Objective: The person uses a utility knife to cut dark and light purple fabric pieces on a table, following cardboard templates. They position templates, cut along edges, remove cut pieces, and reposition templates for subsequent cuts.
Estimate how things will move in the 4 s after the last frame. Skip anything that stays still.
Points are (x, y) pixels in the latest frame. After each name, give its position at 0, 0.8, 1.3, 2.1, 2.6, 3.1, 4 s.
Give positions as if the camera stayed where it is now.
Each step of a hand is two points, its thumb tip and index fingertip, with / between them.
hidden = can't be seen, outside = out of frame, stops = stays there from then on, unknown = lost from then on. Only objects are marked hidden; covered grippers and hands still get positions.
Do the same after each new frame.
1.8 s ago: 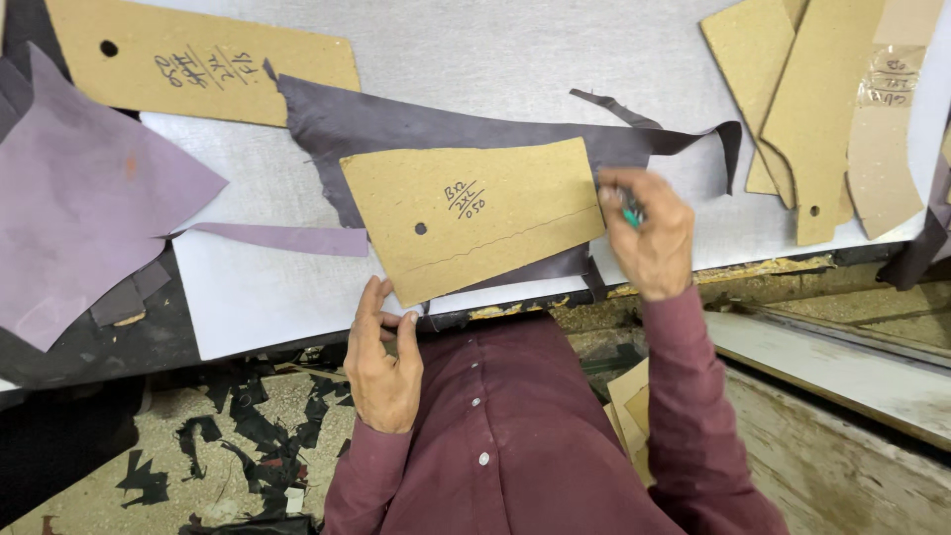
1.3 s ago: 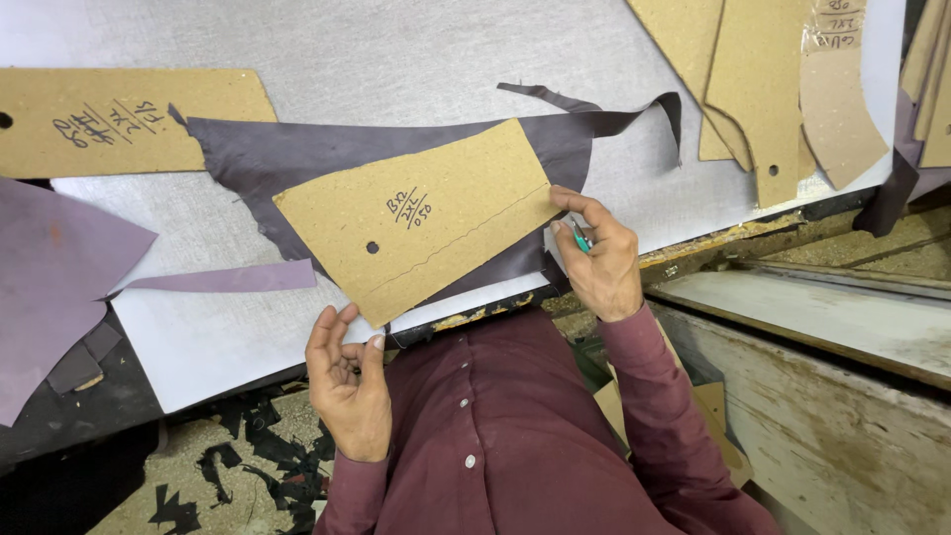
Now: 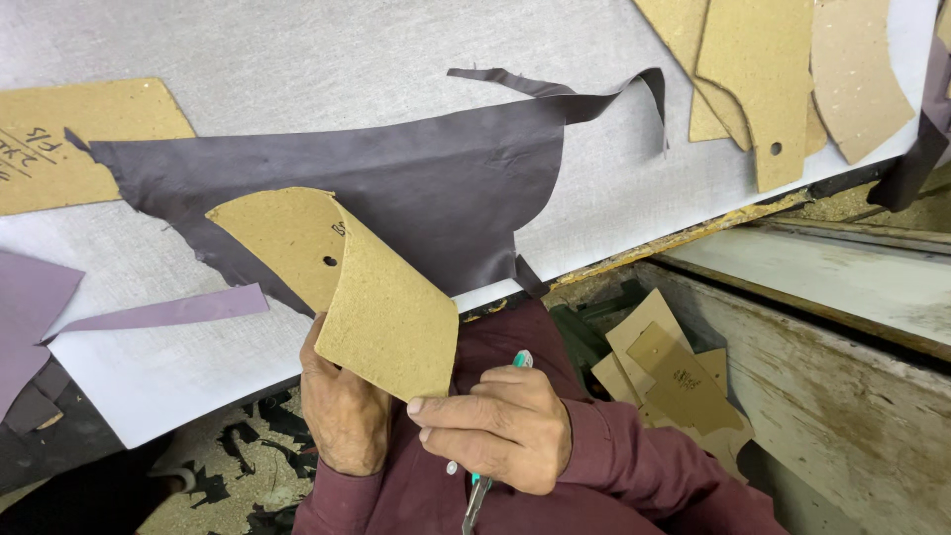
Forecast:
tapered cardboard template marked BX2: (349, 290) (381, 231) (384, 223) (409, 190) (426, 164) (425, 157) (412, 164)
green utility knife: (498, 431) (590, 261) (576, 158) (609, 106) (615, 178) (604, 198) (598, 199)
dark purple leather piece: (386, 193) (386, 193) (359, 193) (384, 172) (387, 146) stops
left hand: (395, 356)/(367, 318) (366, 364)/(353, 323) (291, 288)/(262, 267) (229, 132)/(216, 120) (349, 258)/(325, 242) (363, 283)/(335, 260) (355, 289)/(303, 263)
right hand: (439, 437)/(432, 423) (536, 236)/(544, 228) (558, 139)/(555, 120) (572, 112)/(594, 103) (583, 150)/(588, 126) (573, 186)/(577, 160) (575, 192)/(576, 165)

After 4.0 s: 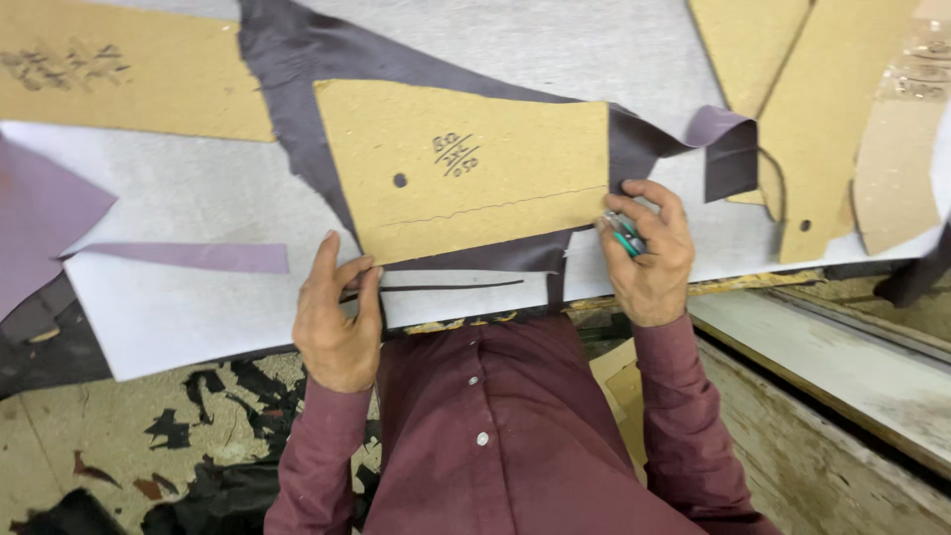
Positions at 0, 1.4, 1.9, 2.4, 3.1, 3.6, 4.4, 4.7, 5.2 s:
tapered cardboard template marked BX2: (464, 166) (452, 182) (450, 178) (467, 173) (470, 171) (467, 166) (480, 166) stops
green utility knife: (626, 236) (663, 294) (633, 270) (605, 247) (617, 248) (606, 246) (615, 241) (616, 240) (496, 256)
left hand: (373, 271)/(331, 235) (470, 493)/(498, 473) (397, 224)/(448, 189) (368, 235)/(379, 202) (372, 238)/(377, 217) (411, 284)/(381, 225) (393, 289)/(395, 242) (373, 264)/(374, 217) (400, 203)/(451, 162)
right hand: (605, 225)/(612, 199) (659, 283)/(666, 265) (472, 285)/(461, 271) (582, 229)/(610, 204) (584, 231)/(621, 203) (578, 229)/(596, 196) (585, 230)/(603, 196) (585, 230)/(603, 196) (505, 270)/(489, 234)

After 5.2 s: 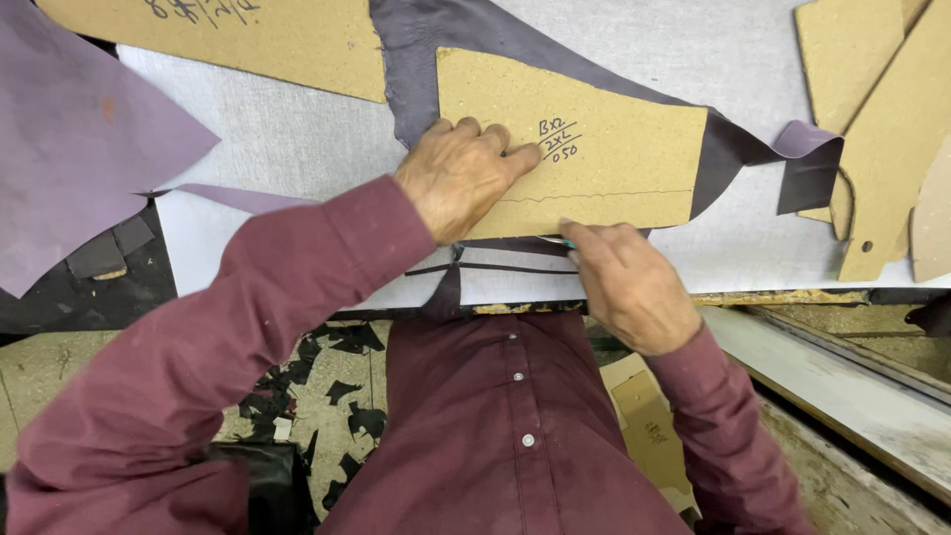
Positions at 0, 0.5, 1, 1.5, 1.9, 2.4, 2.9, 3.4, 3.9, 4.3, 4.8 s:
tapered cardboard template marked BX2: (565, 152) (562, 153) (537, 162) (535, 151) (529, 147) (552, 154) (561, 165) (551, 158) (545, 160) (539, 161) (538, 165)
green utility knife: (572, 245) (681, 241) (782, 237) (698, 141) (687, 138) (709, 194) (514, 43) (619, 100) (622, 100) (624, 100) (708, 124)
left hand: (471, 185)/(528, 150) (482, 203)/(573, 138) (471, 178)/(547, 149) (563, 202)/(630, 147) (564, 207)/(639, 147) (549, 194)/(580, 123) (573, 219)/(554, 150) (562, 225)/(549, 145) (556, 227)/(544, 146) (555, 229)/(541, 149) (550, 233)/(535, 149)
right hand: (577, 261)/(572, 223) (485, 274)/(463, 242) (721, 242)/(706, 222) (691, 157)/(710, 138) (677, 173)/(695, 142) (684, 188)/(699, 169) (450, 35)/(430, 11) (577, 107)/(555, 68) (570, 96)/(564, 69) (565, 95)/(553, 68) (661, 133)/(640, 106)

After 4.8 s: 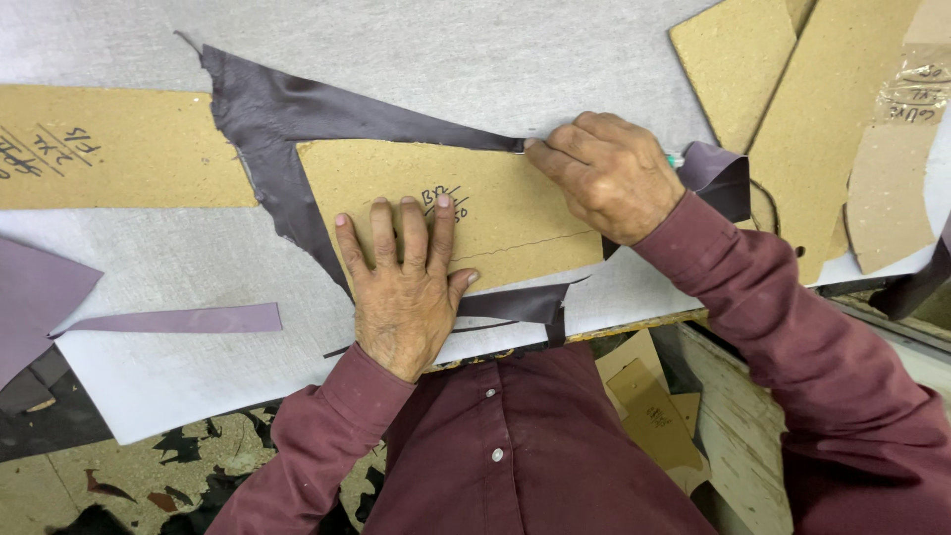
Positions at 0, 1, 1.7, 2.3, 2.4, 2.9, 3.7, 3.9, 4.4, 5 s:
tapered cardboard template marked BX2: (449, 215) (509, 211) (505, 217) (496, 186) (499, 186) (480, 185) (715, 34) stops
green utility knife: (609, 152) hidden (401, 370) (575, 195) (578, 184) (595, 217) (527, 320) (577, 298) (485, 92) (588, 231)
light purple leather piece: (33, 297) hidden hidden outside outside (154, 225) (436, 149) (429, 171) (455, 188) (461, 198)
tapered purple leather strip: (181, 320) (181, 320) (181, 320) (181, 320) (181, 320) hidden hidden hidden (499, 97) (834, 97)
left hand: (478, 275)/(443, 200) (458, 161)/(502, 146) (447, 165)/(501, 128) (175, 272)/(87, 232) (132, 255)/(57, 227) (212, 206)/(190, 204) (445, 236)/(418, 169) (456, 264)/(426, 219) (453, 188)/(402, 100) (463, 213)/(370, 150)
right hand: (566, 165)/(537, 143) (329, 204)/(329, 180) (415, 388)/(414, 364) (525, 247)/(569, 128) (531, 244)/(572, 127) (509, 267)/(541, 129) (481, 282)/(493, 246) (517, 260)/(540, 213) (491, 74)/(505, 46) (557, 225)/(592, 220)

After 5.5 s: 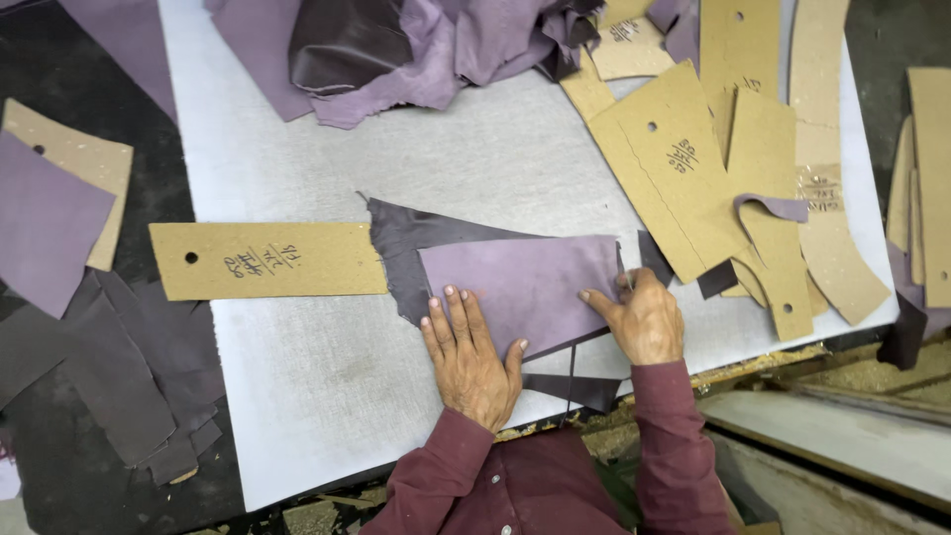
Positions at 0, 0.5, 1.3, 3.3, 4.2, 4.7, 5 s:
tapered cardboard template marked BX2: (672, 166) (672, 166) (672, 166) (672, 166) (668, 157) (656, 170) (690, 229)
green utility knife: (629, 281) (628, 285) (676, 454) (541, 253) (705, 239) (727, 157) (724, 263)
dark purple leather piece: (490, 275) (488, 275) (506, 387) hidden hidden hidden hidden
light purple leather piece: (523, 291) (525, 296) (537, 417) outside hidden hidden hidden
tapered purple leather strip: (770, 208) (770, 208) (770, 208) (770, 208) (769, 179) (781, 203) (737, 188)
long ragged dark leather offcut: hidden hidden (437, 280) (398, 363) (368, 335) (441, 388) (448, 387)
left hand: (522, 341)/(464, 295) (502, 355)/(467, 304) (476, 403)/(460, 354) outside (376, 363)/(350, 340) (467, 436)/(440, 396) (440, 430)/(453, 394)
right hand: (585, 297)/(627, 283) (591, 299)/(627, 292) (616, 426)/(604, 390) (504, 254)/(513, 260) (631, 224)/(720, 159) (659, 182)/(721, 155) unknown

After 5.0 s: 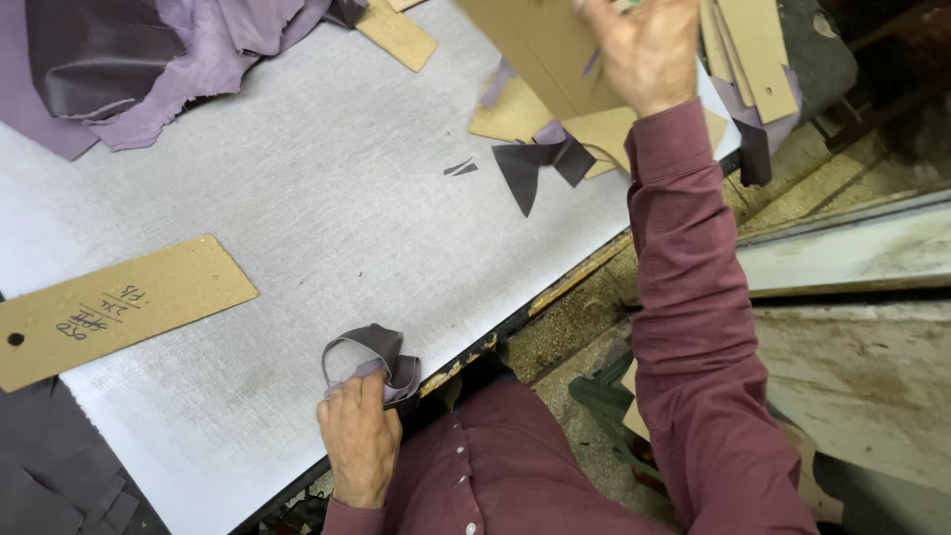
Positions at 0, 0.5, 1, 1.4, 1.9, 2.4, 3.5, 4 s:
tapered cardboard template marked BX2: (537, 127) (625, 209) (689, 430) (725, 434) (725, 434) hidden hidden hidden
green utility knife: (572, 146) (625, 319) (657, 511) (687, 499) (596, 271) hidden hidden hidden
tapered purple leather strip: (557, 71) (481, 70) (481, 70) (481, 70) (481, 70) (481, 70) hidden hidden
long ragged dark leather offcut: (371, 364) (384, 365) (370, 363) (384, 364) (341, 279) (353, 260) hidden hidden
left hand: (380, 407)/(378, 368) (393, 405)/(390, 372) (387, 391)/(368, 372) (390, 379)/(371, 367) (206, 311)/(169, 289) (393, 289)/(376, 272) (448, 313)/(391, 276) unknown

